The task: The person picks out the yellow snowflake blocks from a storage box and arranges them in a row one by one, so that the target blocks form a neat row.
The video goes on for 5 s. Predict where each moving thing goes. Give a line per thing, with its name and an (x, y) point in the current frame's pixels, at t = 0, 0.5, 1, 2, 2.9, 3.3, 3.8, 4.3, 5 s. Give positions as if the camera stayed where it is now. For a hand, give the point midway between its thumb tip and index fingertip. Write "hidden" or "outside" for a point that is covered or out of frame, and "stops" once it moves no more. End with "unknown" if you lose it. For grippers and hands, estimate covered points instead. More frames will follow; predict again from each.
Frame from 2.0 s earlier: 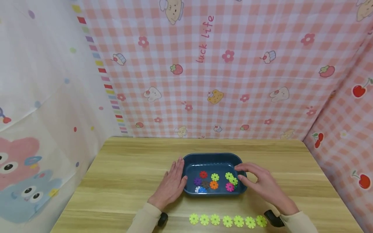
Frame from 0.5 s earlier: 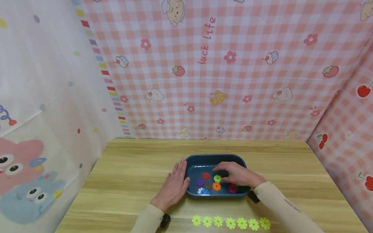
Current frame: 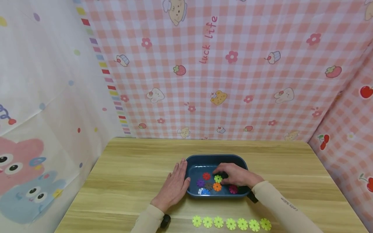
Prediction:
yellow snowflake block: (218, 179) (218, 179) (218, 179) (221, 174) (232, 174) (240, 179) (252, 186) (264, 195) (275, 207)
right hand: (214, 176) (214, 177) (215, 177) (217, 173) (228, 173) (235, 178) (247, 184) (258, 192) (268, 204)

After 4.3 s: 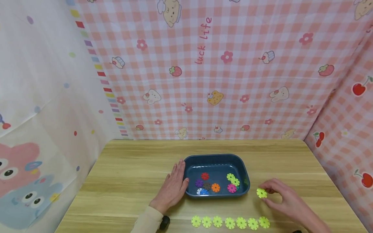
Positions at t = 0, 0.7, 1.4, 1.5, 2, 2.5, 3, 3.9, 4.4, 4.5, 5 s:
yellow snowflake block: (262, 193) (272, 205) (276, 222) stops
right hand: (255, 190) (266, 202) (269, 217) (269, 218) (268, 218) (269, 214) (251, 186) (224, 171) (218, 171) (218, 171) (216, 174)

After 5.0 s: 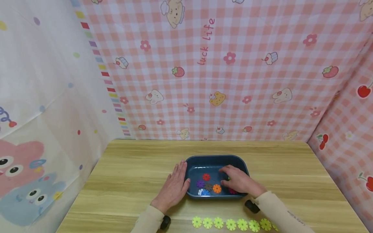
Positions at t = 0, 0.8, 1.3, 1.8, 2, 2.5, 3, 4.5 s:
yellow snowflake block: (228, 179) (218, 181) stops

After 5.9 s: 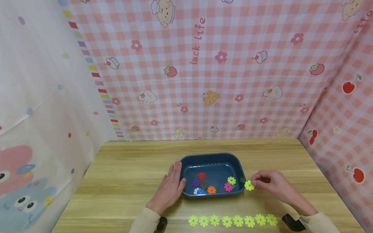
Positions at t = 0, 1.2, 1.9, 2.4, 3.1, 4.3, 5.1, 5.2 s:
yellow snowflake block: (249, 185) (281, 213) (284, 219) stops
yellow snowflake block: (231, 181) (231, 181) (231, 181) (231, 181) (231, 181) (232, 181) (218, 184) (219, 184)
right hand: (247, 179) (279, 206) (279, 211) (280, 202) (255, 176) (222, 174) (213, 178) (214, 177)

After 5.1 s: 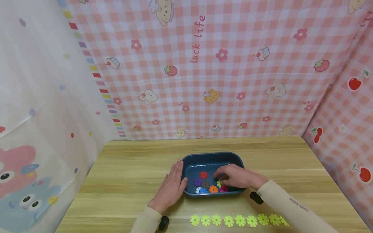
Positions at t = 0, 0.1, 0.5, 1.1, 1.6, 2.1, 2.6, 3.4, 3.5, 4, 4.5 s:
yellow snowflake block: (220, 184) (221, 183) (221, 183) (220, 183) (219, 182) (219, 182) (220, 182) (222, 176) (223, 176) (229, 177) (238, 179)
right hand: (215, 178) (215, 176) (218, 178) (215, 181) (215, 180) (215, 180) (215, 181) (217, 176) (218, 175) (224, 176) (233, 178)

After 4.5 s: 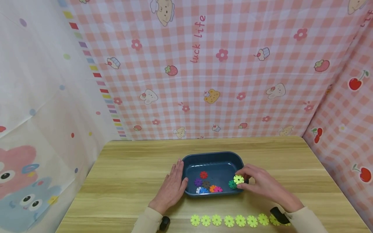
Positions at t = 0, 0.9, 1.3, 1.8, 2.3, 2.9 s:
yellow snowflake block: (238, 179) (264, 189) (277, 195) (290, 203) (295, 215) (299, 221)
right hand: (233, 178) (257, 187) (270, 193) (282, 199) (287, 212) (290, 216)

